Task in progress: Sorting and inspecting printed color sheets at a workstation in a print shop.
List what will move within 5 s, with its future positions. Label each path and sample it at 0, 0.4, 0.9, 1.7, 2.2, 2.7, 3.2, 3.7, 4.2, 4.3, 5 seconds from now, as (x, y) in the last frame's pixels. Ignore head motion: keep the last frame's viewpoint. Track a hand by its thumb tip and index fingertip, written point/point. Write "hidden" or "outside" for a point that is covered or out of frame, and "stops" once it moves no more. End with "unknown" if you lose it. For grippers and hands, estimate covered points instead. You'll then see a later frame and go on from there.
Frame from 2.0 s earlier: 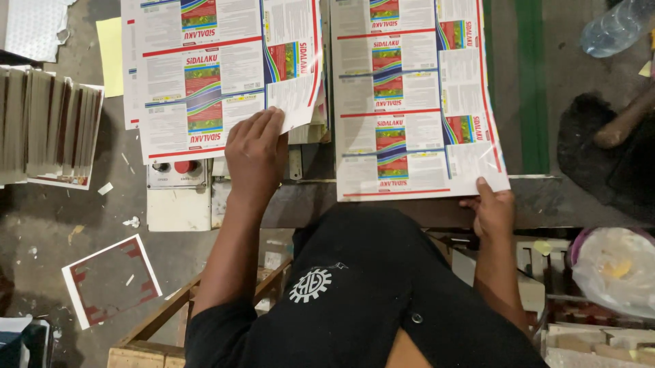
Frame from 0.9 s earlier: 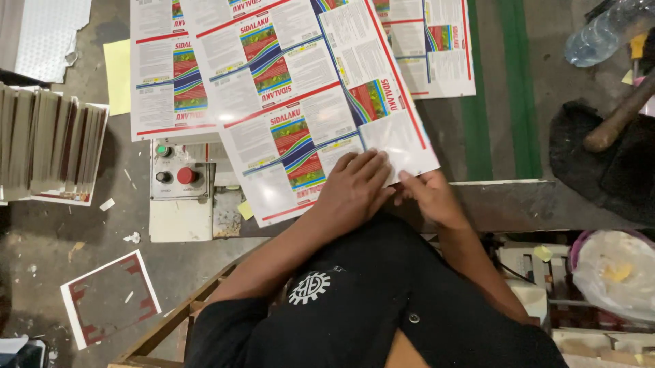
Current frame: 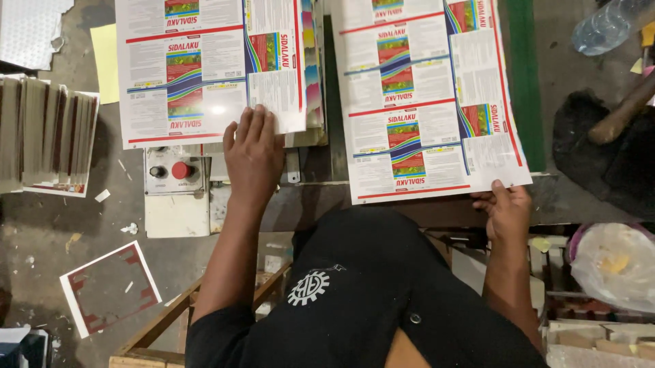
printed SIDALAKU label sheet: (425, 84) (408, 73) (399, 33) (399, 33) hidden hidden hidden hidden hidden hidden hidden
printed SIDALAKU label sheet: (210, 46) (217, 46) (223, 45) (336, 83) (419, 74) (400, 80) (398, 27) outside outside outside hidden
printed SIDALAKU label sheet: hidden hidden (170, 30) (170, 30) (170, 30) (170, 30) (190, 36) (248, 61) (330, 86) (353, 77) (409, 86)
left hand: (278, 136)/(268, 114) (283, 133)/(278, 119) (289, 139)/(287, 125) (337, 149)/(332, 126) (285, 137)/(262, 107) (274, 132)/(264, 119) (262, 130)/(260, 120) (346, 162)/(342, 153) (310, 149)/(303, 129) (284, 132)/(270, 109) (252, 141)/(243, 120)
right hand: (496, 181)/(493, 176) (467, 173)/(464, 167) (460, 151)/(468, 138) (455, 155)/(452, 138) (508, 175)/(510, 160) (476, 174)/(478, 161) (470, 110)/(466, 104) (395, 163)/(391, 146) (441, 163)/(437, 154) (459, 165)/(457, 160) (474, 182)/(473, 176)

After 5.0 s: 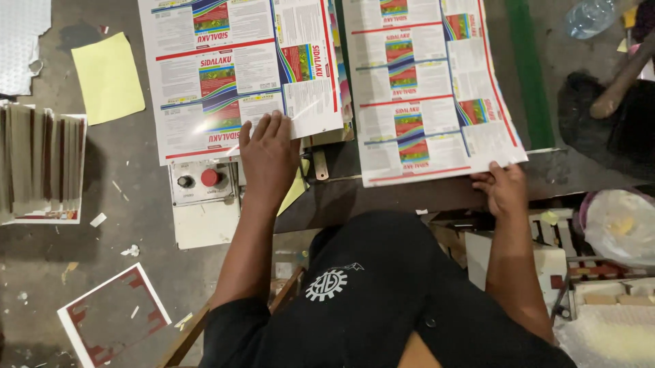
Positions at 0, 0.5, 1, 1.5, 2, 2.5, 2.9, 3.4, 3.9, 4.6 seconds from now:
printed SIDALAKU label sheet: (428, 77) (411, 21) outside outside hidden hidden hidden hidden hidden hidden
printed SIDALAKU label sheet: (241, 53) (250, 57) outside outside (493, 39) (457, 36) outside stops
printed SIDALAKU label sheet: hidden hidden (174, 45) (174, 45) (174, 45) (241, 41) (243, 37) (235, 41) (253, 39) (402, 53)
left hand: (294, 138)/(285, 118) (293, 143)/(283, 120) (388, 139)/(394, 124) (422, 145)/(417, 122) (339, 130)/(299, 98) (319, 123)/(310, 112) (320, 124)/(310, 114) (311, 123)/(305, 114) (320, 116)/(317, 107) (352, 134)/(347, 116)
right hand: (493, 162)/(491, 156) (475, 95)/(472, 90) (432, 144)/(422, 133) (459, 129)/(449, 126) (501, 155)/(495, 152) (475, 135)/(469, 129) (477, 151)/(466, 153) (464, 232)/(458, 239) (458, 230)/(463, 235) (486, 137)/(485, 126)

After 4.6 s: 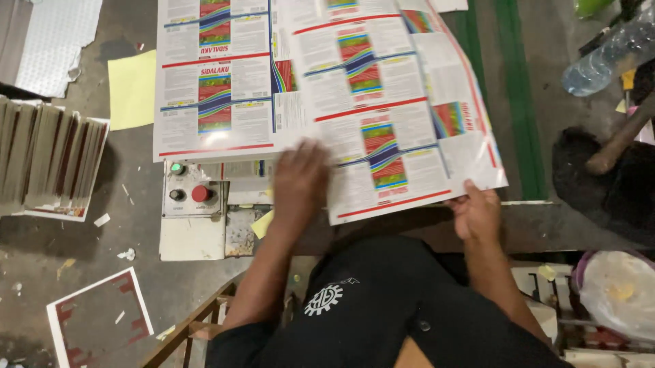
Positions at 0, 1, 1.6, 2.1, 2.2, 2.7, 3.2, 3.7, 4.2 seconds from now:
printed SIDALAKU label sheet: (387, 97) (406, 19) outside hidden hidden hidden hidden hidden hidden
printed SIDALAKU label sheet: (227, 59) (248, 33) (351, 33) (423, 73) (427, 82) (416, 57) (459, 5) (459, 5) hidden
printed SIDALAKU label sheet: hidden hidden (247, 11) (247, 11) (247, 11) (251, 41) (284, 33) (368, 70) (432, 100)
left hand: (327, 169)/(323, 151) (282, 153)/(273, 141) (394, 170)/(394, 151) (303, 157)/(275, 128) (294, 159)/(273, 131) (277, 145)/(276, 138) (318, 155)/(317, 143) (342, 170)/(338, 162) (295, 159)/(277, 136)
right hand: (467, 183)/(467, 172) (457, 86)/(455, 82) (401, 158)/(394, 141) (478, 177)/(479, 164) (482, 181)/(482, 171) (461, 142)/(462, 135) (424, 161)/(420, 152) (443, 168)/(435, 163) (495, 201)/(490, 194)

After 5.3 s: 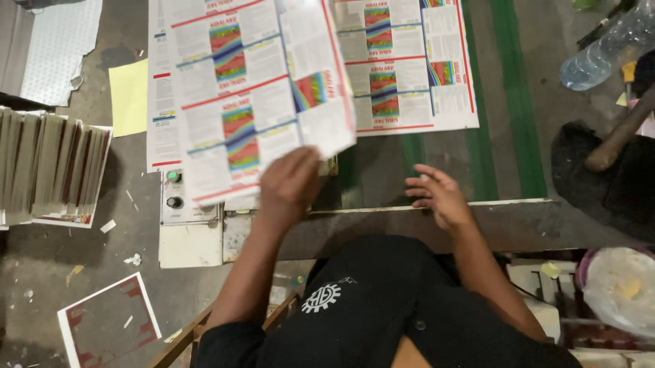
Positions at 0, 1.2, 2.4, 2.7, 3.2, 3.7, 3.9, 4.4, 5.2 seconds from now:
printed SIDALAKU label sheet: (258, 74) (418, 112) (427, 50) (427, 50) hidden hidden hidden hidden hidden
printed SIDALAKU label sheet: (162, 77) (162, 77) (297, 95) (336, 92) (416, 109) (410, 105) (409, 87) (421, 64) hidden
printed SIDALAKU label sheet: hidden hidden (189, 78) (189, 78) (189, 78) (232, 82) (231, 79) (282, 104) (417, 105)
left hand: (318, 166)/(316, 155) (288, 168)/(274, 148) (388, 198)/(387, 181) (350, 175)/(344, 161) (297, 168)/(273, 140) (277, 150)/(275, 148) (274, 148)/(273, 145) (361, 190)/(361, 180) (295, 162)/(270, 135)
right hand: (426, 176)/(420, 166) (493, 206)/(489, 201) (402, 194)/(392, 184) (446, 180)/(439, 174) (500, 205)/(494, 200) (479, 198)/(477, 192) (473, 174)/(470, 168) (431, 179)/(426, 165) (507, 199)/(505, 188)

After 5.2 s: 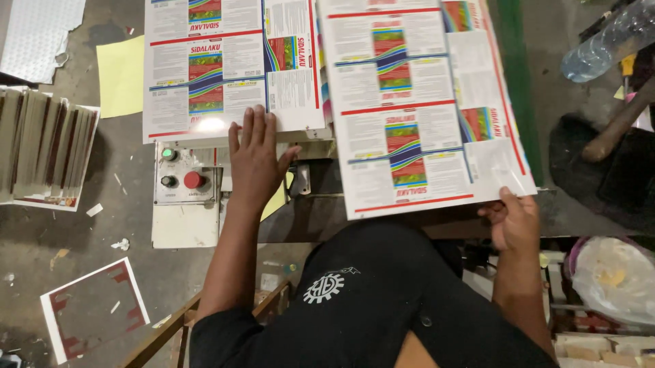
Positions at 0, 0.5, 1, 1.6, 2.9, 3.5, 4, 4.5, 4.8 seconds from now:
printed SIDALAKU label sheet: (422, 90) (422, 104) (413, 77) (441, 46) hidden hidden hidden hidden hidden
printed SIDALAKU label sheet: (230, 43) (234, 57) (241, 54) (306, 81) (422, 98) (414, 52) (452, 18) (452, 18) hidden
printed SIDALAKU label sheet: hidden hidden hidden (179, 52) (243, 42) (250, 39) (321, 66) (398, 82) (436, 81)
left hand: (295, 145)/(271, 115) (274, 132)/(271, 126) (281, 127)/(275, 125) (386, 182)/(383, 172) (281, 123)/(279, 112) (289, 134)/(287, 121) (397, 186)/(394, 169) (299, 131)/(276, 104) (290, 139)/(276, 119)
right hand: (505, 190)/(503, 179) (489, 205)/(482, 200) (471, 161)/(468, 155) (406, 187)/(399, 167) (478, 195)/(477, 189) (464, 152)/(460, 145) (409, 174)/(400, 164) (487, 177)/(484, 173) (506, 192)/(503, 186)

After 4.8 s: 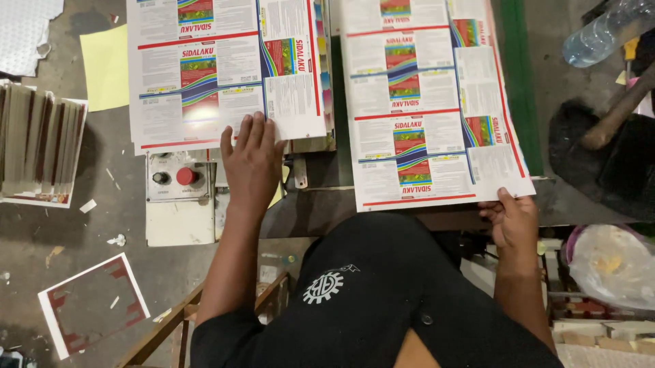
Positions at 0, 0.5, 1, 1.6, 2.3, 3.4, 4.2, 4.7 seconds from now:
printed SIDALAKU label sheet: (430, 90) (406, 79) (420, 39) (420, 39) hidden hidden hidden hidden
printed SIDALAKU label sheet: (225, 43) (227, 49) (243, 55) (318, 74) (431, 85) (419, 45) (419, 45) hidden
printed SIDALAKU label sheet: hidden hidden (151, 52) (151, 52) (151, 52) (270, 56) (395, 87) (421, 99)
printed SIDALAKU label sheet: hidden hidden hidden hidden hidden (154, 58) (154, 58) (226, 50)
left hand: (281, 141)/(266, 120) (268, 129)/(267, 121) (298, 142)/(297, 131) (365, 174)/(359, 150) (278, 135)/(267, 119) (339, 158)/(340, 146) (291, 129)/(274, 104) (275, 127)/(273, 117)
right hand: (502, 188)/(498, 182) (468, 175)/(465, 166) (454, 169)/(458, 157) (431, 161)/(421, 158) (499, 188)/(494, 183) (438, 166)/(434, 153) (483, 174)/(479, 169) (488, 193)/(483, 189)

